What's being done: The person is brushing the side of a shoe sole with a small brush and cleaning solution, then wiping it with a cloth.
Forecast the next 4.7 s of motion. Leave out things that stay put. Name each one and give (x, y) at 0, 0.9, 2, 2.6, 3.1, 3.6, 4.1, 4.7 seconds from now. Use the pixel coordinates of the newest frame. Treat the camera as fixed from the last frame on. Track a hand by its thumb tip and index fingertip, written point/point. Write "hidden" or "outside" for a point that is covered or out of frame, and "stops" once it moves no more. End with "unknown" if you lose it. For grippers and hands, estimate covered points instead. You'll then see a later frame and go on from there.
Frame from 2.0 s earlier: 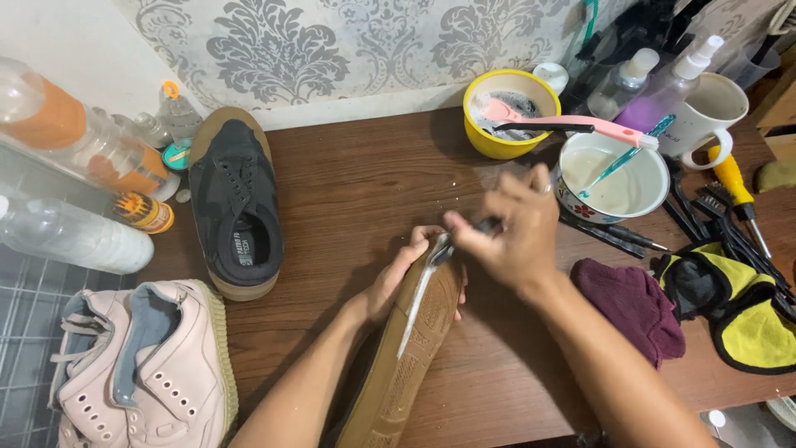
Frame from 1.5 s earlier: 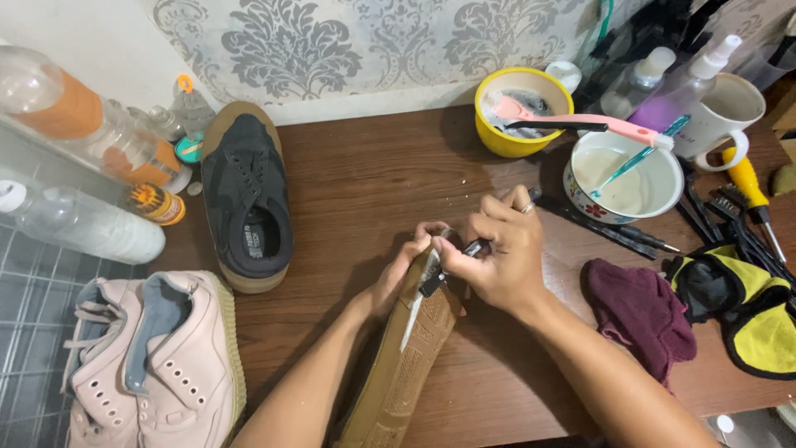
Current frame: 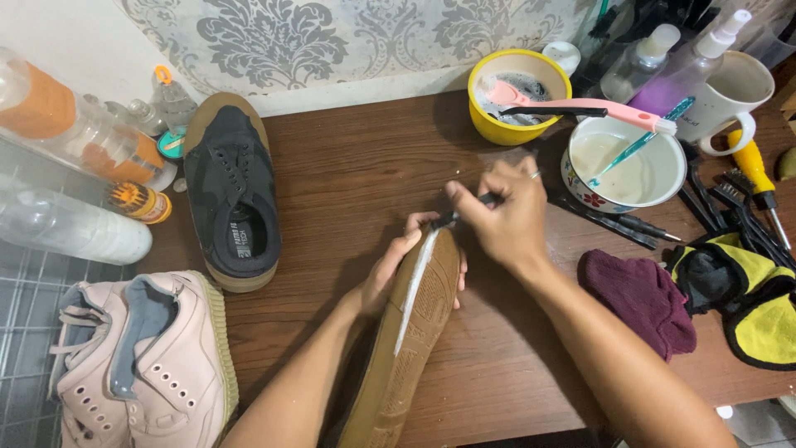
dark sneaker with brown rubber sole: (404, 339) (393, 343) (377, 319) (380, 317) (382, 315) (378, 319) (386, 326) (388, 326)
small black brush: (479, 204) (460, 278) (428, 286) (428, 270) (434, 247) (641, 271) (661, 356) (464, 239)
maroon cloth: (639, 300) (639, 300) (639, 300) (639, 300) (639, 300) (639, 300) (633, 295) (431, 218)
left hand: (422, 231)/(451, 215) (409, 224)/(428, 215) (389, 197)/(415, 190) (380, 204)/(400, 199) (382, 218)/(399, 192) (363, 196)/(425, 224) (375, 206)/(426, 206) (388, 212)/(420, 211)
right hand: (449, 191)/(488, 215) (416, 270)/(462, 280) (377, 298)/(430, 305) (372, 276)/(432, 293) (384, 243)/(430, 260) (603, 275)/(639, 267) (653, 339)/(680, 317) (437, 183)/(436, 169)

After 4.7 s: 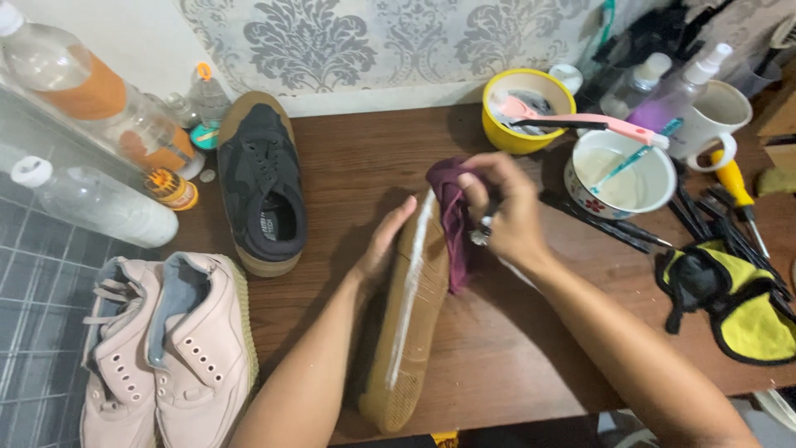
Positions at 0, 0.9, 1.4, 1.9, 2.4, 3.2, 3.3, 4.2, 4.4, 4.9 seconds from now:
dark sneaker with brown rubber sole: (408, 311) (402, 312) (396, 311) (399, 312) (396, 296) (393, 301) (396, 302) (401, 314) (406, 309) (409, 280)
small black brush: (484, 230) (464, 246) (454, 261) (458, 286) (425, 356) (432, 321) (443, 287) (458, 246) (467, 223) (557, 165)
maroon cloth: (453, 212) (431, 201) (417, 213) (414, 233) (381, 341) (376, 295) (392, 248) (434, 205) (470, 205) (564, 226)
left hand: (414, 204)/(439, 207) (405, 203)/(405, 168) (397, 200)/(407, 165) (406, 205)/(410, 164) (391, 192)/(401, 162) (391, 189)/(404, 164) (392, 198)/(407, 167) (379, 177)/(453, 212) (425, 238)/(435, 207) (386, 194)/(432, 182)
right hand: (462, 178)/(462, 166) (439, 201)/(423, 188) (424, 233)/(414, 200) (426, 246)/(409, 226) (383, 351)/(364, 343) (389, 312)/(376, 287) (407, 262)/(405, 236) (424, 217)/(425, 192) (448, 197)/(455, 178) (532, 156)/(559, 159)

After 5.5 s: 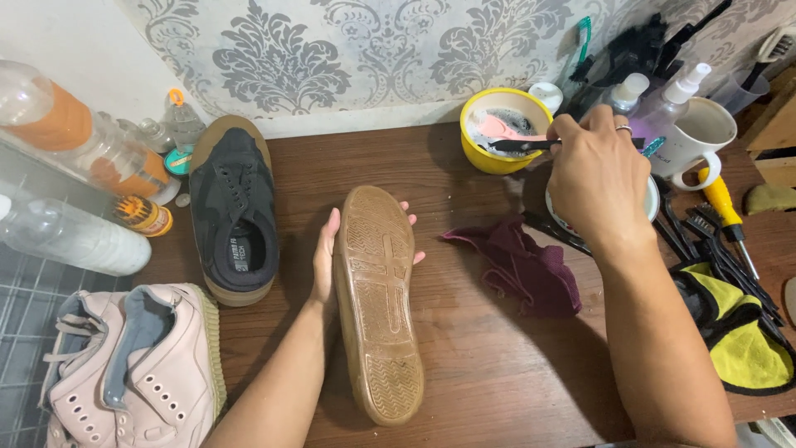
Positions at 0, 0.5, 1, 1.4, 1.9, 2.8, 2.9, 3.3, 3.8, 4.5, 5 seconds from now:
dark sneaker with brown rubber sole: (379, 302) (380, 313) (383, 310) (383, 315) (365, 327) (351, 336) (353, 337) (356, 335) (362, 342) (361, 347) (369, 349)
small black brush: (553, 144) (543, 144) (541, 144) (572, 94) (462, 188) (444, 253) (452, 236) (449, 242) (463, 213) stops
left hand: (334, 209)/(396, 200) (340, 208)/(402, 203) (345, 207)/(408, 204) (351, 213)/(420, 217) (355, 212)/(422, 222) (357, 208)/(405, 212) (358, 206)/(406, 214) (355, 207)/(404, 215) (357, 235)/(389, 231) (370, 250)/(397, 238) (362, 256)/(388, 244)
right hand: (560, 147)/(556, 135) (544, 153)/(535, 150) (548, 152)/(541, 151) (585, 103)/(577, 84) (467, 176)/(466, 184) (402, 258)/(441, 268) (417, 228)/(453, 240) (415, 238)/(452, 250) (428, 200)/(464, 220) (429, 213)/(461, 232) (429, 209)/(462, 228)

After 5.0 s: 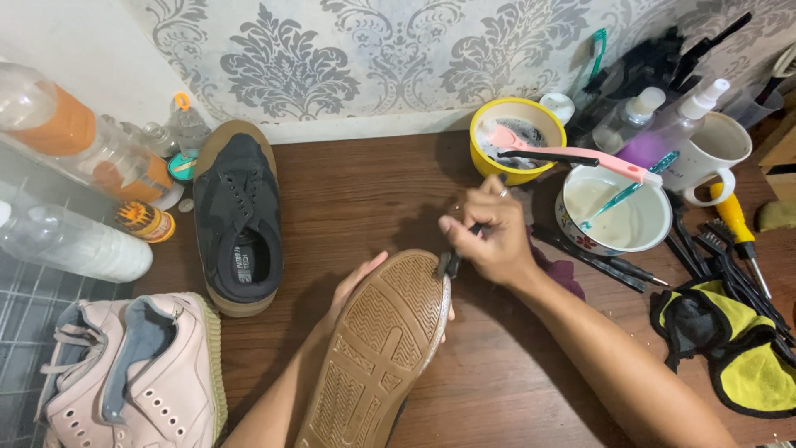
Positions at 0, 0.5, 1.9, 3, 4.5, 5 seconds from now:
dark sneaker with brown rubber sole: (373, 361) (373, 360) (381, 357) (362, 356) (389, 362) (396, 364)
small black brush: (474, 231) (476, 226) (470, 225) (468, 259) (471, 228) (468, 229)
left hand: (368, 265)/(394, 253) (361, 269)/(386, 256) (384, 252)/(414, 255) (388, 247)/(419, 255) (384, 242)/(415, 257) (395, 250)/(432, 261)
right hand: (440, 222)/(473, 241) (439, 219)/(472, 236) (444, 216)/(470, 240) (431, 257)/(464, 274) (451, 216)/(468, 243) (440, 218)/(463, 242)

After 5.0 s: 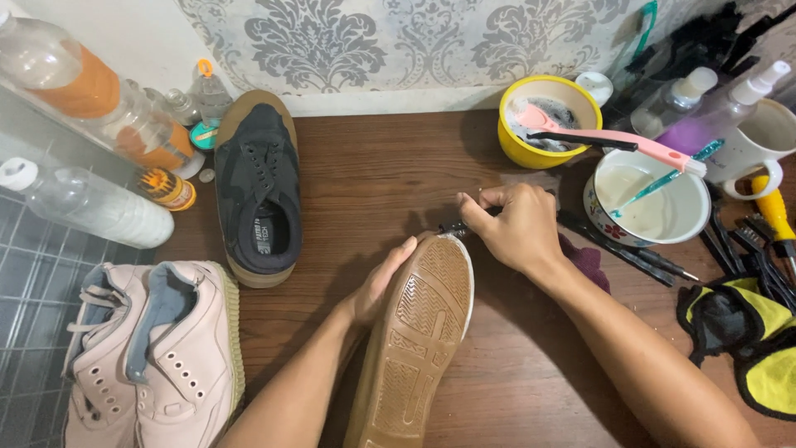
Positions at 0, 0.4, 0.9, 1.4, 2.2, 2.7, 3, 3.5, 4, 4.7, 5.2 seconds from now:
dark sneaker with brown rubber sole: (409, 346) (419, 350) (422, 351) (418, 353) (419, 347) (429, 340) (430, 341) (433, 346) (429, 348) (424, 354) (423, 361)
small black brush: (490, 214) (485, 213) (483, 218) (475, 219) (503, 206) (486, 226) (469, 238) (477, 226) (456, 262) (473, 216) (448, 271)
left hand: (414, 233)/(450, 246) (415, 240)/(441, 248) (425, 237)/(440, 237) (434, 242)/(461, 239) (422, 236)/(448, 235) (413, 230)/(439, 217) (410, 223)/(432, 215) (419, 232)/(443, 217) (417, 255)/(424, 226) (423, 244)/(444, 237) (428, 242)/(448, 236)
right hand: (462, 202)/(484, 228) (459, 206)/(480, 228) (450, 210)/(467, 235) (441, 207)/(467, 229) (479, 184)/(504, 212) (444, 210)/(475, 235) (429, 226)/(459, 246) (443, 214)/(473, 234) (413, 263)/(450, 282) (439, 209)/(460, 233) (401, 273)/(437, 292)

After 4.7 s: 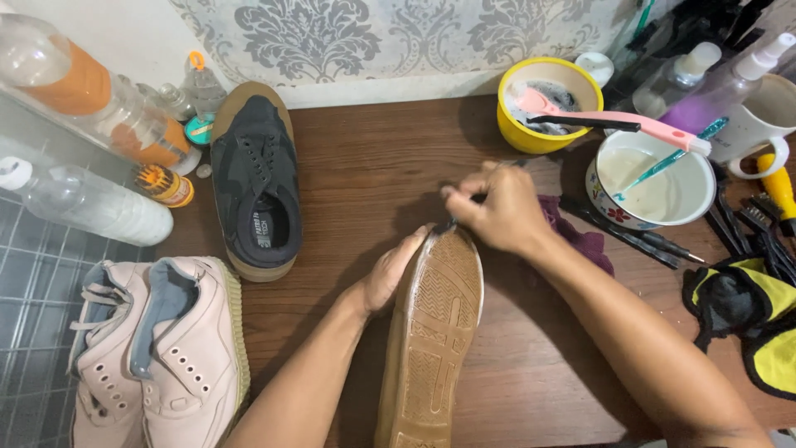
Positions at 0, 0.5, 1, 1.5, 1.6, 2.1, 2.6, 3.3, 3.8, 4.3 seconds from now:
dark sneaker with brown rubber sole: (429, 342) (428, 349) (432, 346) (414, 322) (406, 312) (406, 301) (416, 311) (417, 319) (419, 328) (421, 335)
small black brush: (475, 202) (451, 258) (473, 227) (522, 173) (532, 219) (521, 250) (463, 196) (467, 197) (445, 228) (441, 251)
maroon cloth: (572, 239) (572, 239) (572, 239) (572, 239) (572, 239) (490, 261) (437, 255) (433, 220) (400, 245) (351, 262)
left hand: (425, 232)/(446, 225) (430, 229)/(450, 223) (430, 245)/(444, 222) (389, 200)/(444, 209) (364, 191)/(434, 202) (351, 192)/(413, 197) (382, 190)/(420, 189) (403, 198)/(438, 197) (403, 210)/(448, 199) (412, 210)/(439, 217)
right hand: (440, 195)/(462, 219) (404, 261)/(440, 279) (424, 226)/(453, 247) (484, 231)/(524, 162) (533, 252)/(541, 193) (527, 254)/(517, 249) (452, 205)/(448, 195) (449, 203)/(431, 170) (424, 221)/(402, 209) (408, 251)/(401, 238)

